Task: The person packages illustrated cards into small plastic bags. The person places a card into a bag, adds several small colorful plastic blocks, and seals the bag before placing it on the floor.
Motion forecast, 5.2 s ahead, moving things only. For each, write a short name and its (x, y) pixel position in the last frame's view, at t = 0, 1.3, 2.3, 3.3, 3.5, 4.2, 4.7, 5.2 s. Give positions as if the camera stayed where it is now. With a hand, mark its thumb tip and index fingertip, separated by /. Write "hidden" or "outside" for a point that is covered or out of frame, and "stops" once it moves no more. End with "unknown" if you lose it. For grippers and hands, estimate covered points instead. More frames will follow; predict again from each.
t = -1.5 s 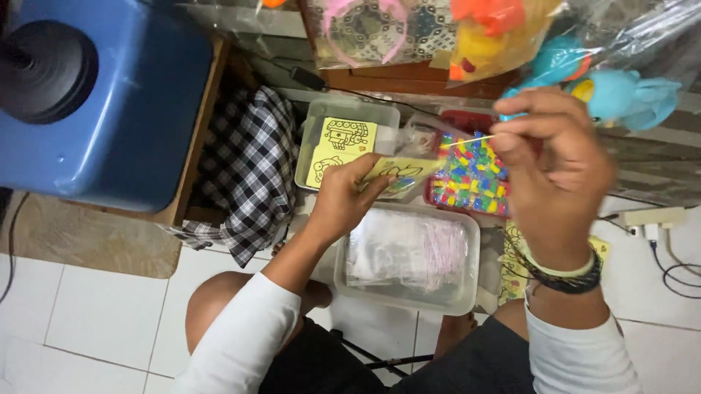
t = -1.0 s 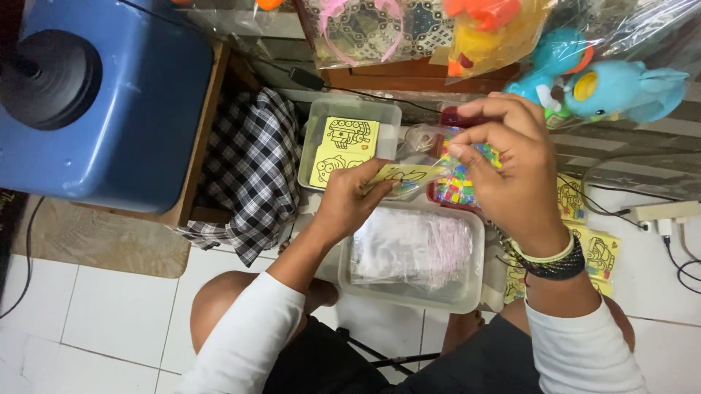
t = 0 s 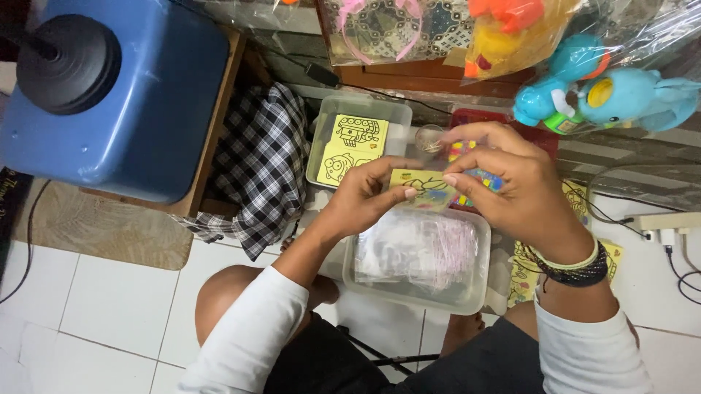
clear bag with yellow flower card and colorful blocks: (424, 186) (421, 177) (398, 173) (409, 180) (414, 178) (688, 273) (603, 255) (598, 256)
left hand: (411, 194)/(419, 169) (406, 179)/(410, 149) (382, 165)/(389, 152) (380, 166)/(383, 155) (384, 167)/(386, 153) (374, 270)/(380, 248) (356, 293)/(361, 252) (358, 297)/(369, 257)
right hand: (451, 184)/(450, 181) (460, 140)/(443, 158) (431, 169)/(430, 160) (436, 163)/(441, 147) (441, 160)/(447, 148) outside (627, 255)/(631, 251) (616, 268)/(616, 265)

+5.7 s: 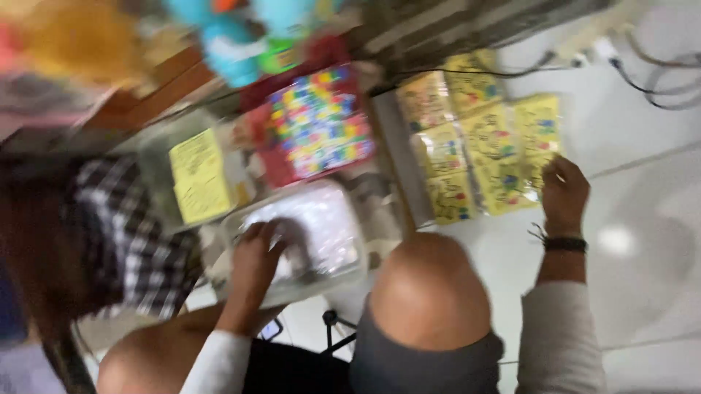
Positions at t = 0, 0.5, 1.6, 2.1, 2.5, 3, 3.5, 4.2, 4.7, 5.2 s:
small clear plastic bag: hidden (294, 234) (228, 198) (188, 196) (79, 165) (40, 180) (22, 174) (184, 174) (185, 184) (199, 193)
yellow fish card: (204, 197) (204, 197) (204, 197) (204, 197) (204, 197) (202, 190) (201, 183) (189, 125) (183, 153) (194, 191)
left hand: (284, 245)/(279, 221) (292, 227)/(292, 227) (220, 221)/(229, 217) (190, 214)/(190, 217) (94, 186)/(90, 183) (59, 200)/(59, 199) (51, 197)/(44, 192) (185, 204)/(187, 203) (185, 208)/(193, 206) (198, 217)/(200, 212)
right hand: (548, 174)/(549, 163) (363, 106)/(349, 72) (200, 177)/(194, 153) (201, 209)/(195, 205) (225, 183)/(213, 173) (272, 175)/(269, 157) (218, 178)/(206, 153) (231, 130)/(238, 106) (215, 150)/(209, 113) (207, 175)/(205, 160)

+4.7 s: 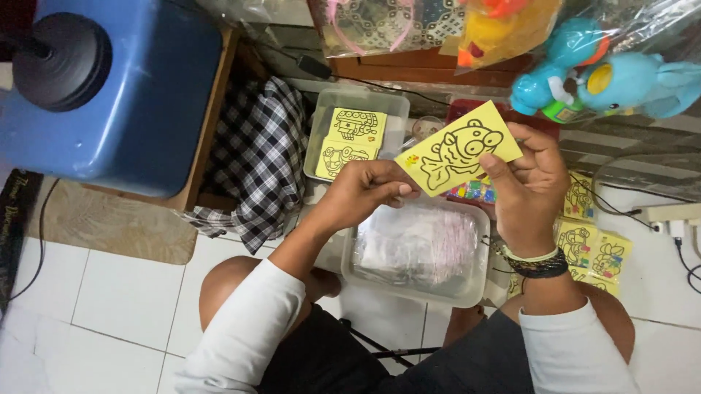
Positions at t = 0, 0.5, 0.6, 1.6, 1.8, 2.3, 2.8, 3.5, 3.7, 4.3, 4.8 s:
small clear plastic bag: (422, 170) (416, 180) (415, 182) (407, 186) (402, 180) (392, 167) (395, 164) (404, 176) (407, 176) (411, 179) (409, 164)
yellow fish card: (459, 149) (422, 179) (417, 184) (401, 195) (396, 190) (383, 180) (388, 176) (399, 185) (402, 185) (409, 188) (404, 178)
strip of small colorful blocks: hidden hidden hidden hidden hidden (467, 172) (503, 146) (450, 155) (454, 143) (403, 200) (406, 191)
left hand: (408, 190)/(412, 191) (401, 200)/(402, 196) (402, 199)/(401, 198) (391, 201)/(398, 182) (386, 193)/(394, 179) (369, 185)/(378, 171) (374, 183)/(377, 169) (384, 194)/(387, 179) (385, 194)/(389, 183) (393, 199)/(398, 186) (394, 189)/(398, 178)
right hand: (486, 161)/(510, 131) (446, 173)/(458, 161) (439, 173)/(447, 164) (423, 191)/(430, 183) (453, 171)/(455, 168) (458, 184)/(468, 167) (484, 151)/(498, 143) (448, 161)/(443, 156) (458, 150)/(460, 137) (443, 168)/(438, 149) (445, 161)/(443, 154)

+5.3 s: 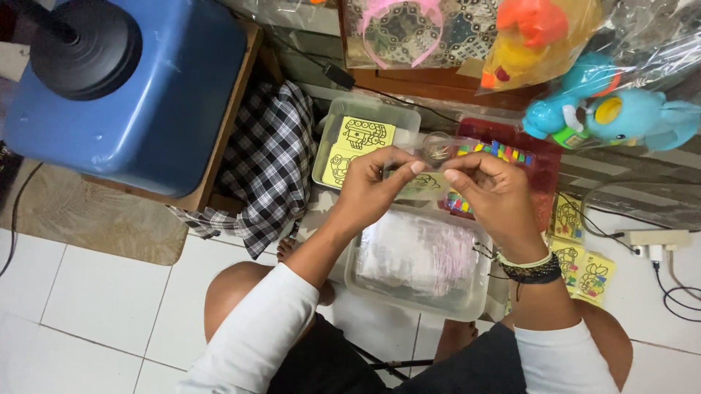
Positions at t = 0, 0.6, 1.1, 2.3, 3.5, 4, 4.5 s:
small clear plastic bag: (424, 172) (425, 172) (430, 177) (423, 175) (434, 183) (446, 174) (431, 190)
yellow fish card: (422, 184) (420, 189) (425, 193) (420, 182) (433, 189) (443, 180) (430, 206)
strip of small colorful blocks: (421, 197) (409, 197) (416, 205) (410, 198) (421, 214) (428, 204) (419, 225)
left hand: (420, 169)/(420, 165) (408, 159)/(410, 142) (407, 161)/(402, 122) (410, 168)/(420, 145) (412, 208)/(416, 124) (404, 204)/(408, 130) (422, 180)/(423, 186)
right hand: (446, 177)/(446, 170) (453, 166)/(452, 186) (456, 160)/(452, 181) (449, 170)/(454, 152) (471, 160)/(474, 152) (484, 156)/(490, 143) (457, 166)/(485, 127)

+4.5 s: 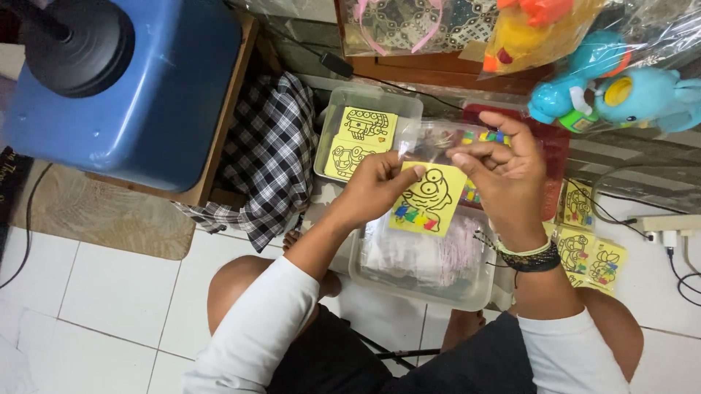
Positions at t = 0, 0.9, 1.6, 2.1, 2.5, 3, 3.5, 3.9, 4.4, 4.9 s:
small clear plastic bag: (428, 182) (421, 196) (370, 149) (367, 147) (363, 145) (374, 148) (369, 145) (369, 145) (385, 157) (412, 174)
yellow fish card: (427, 198) (417, 210) (366, 166) (366, 165) (362, 164) (372, 164) (367, 163) (367, 163) (381, 165) (407, 180)
strip of small colorful blocks: (416, 218) (406, 229) (361, 189) (360, 191) (358, 192) (366, 191) (361, 188) (361, 190) (368, 185) (393, 197)
thin wooden stick: hidden hidden hidden hidden hidden hidden hidden hidden (475, 121) (431, 152)
left hand: (419, 172)/(420, 178) (417, 184)/(428, 156) (361, 147)/(368, 121) (360, 144)/(359, 115) (356, 140)/(355, 111) (368, 143)/(366, 118) (363, 142)/(363, 116) (363, 141)/(363, 115) (379, 155)/(373, 136) (402, 175)/(404, 157)
right hand: (454, 157)/(483, 116) (454, 159)/(475, 125) (452, 148)/(448, 139) (445, 152)/(449, 153) (456, 145)/(455, 143) (454, 128)/(451, 126) (457, 134)/(453, 132) (461, 137)/(455, 130) (514, 119)/(518, 123) (453, 166)/(457, 158)

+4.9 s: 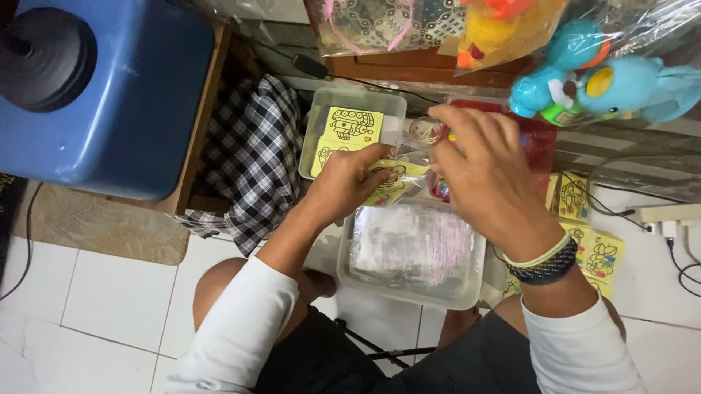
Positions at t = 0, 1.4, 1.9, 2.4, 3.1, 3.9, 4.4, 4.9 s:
small clear plastic bag: (399, 174) (428, 158) (433, 162) (420, 182) (417, 174) (412, 179) (418, 174) (424, 182)
yellow fish card: (394, 181) (424, 175) (428, 180) (418, 195) (415, 193) (408, 192) (416, 192) (423, 197)
strip of small colorful blocks: (380, 198) (410, 201) (416, 206) (410, 213) (407, 207) (398, 205) (406, 207) (417, 217)
left hand: (389, 176)/(390, 157) (399, 169)/(389, 183) (401, 166)/(410, 170) (410, 168)/(414, 170) (403, 162)/(396, 134) (397, 164)/(398, 169) (401, 170)/(378, 107) (411, 187)/(419, 164)
right hand: (436, 165)/(440, 157) (472, 152)/(479, 121) (463, 168)/(462, 171) (433, 171)/(433, 168) (452, 164)/(441, 171) (440, 169)/(439, 177) (459, 156)/(446, 168) (468, 151)/(450, 163)

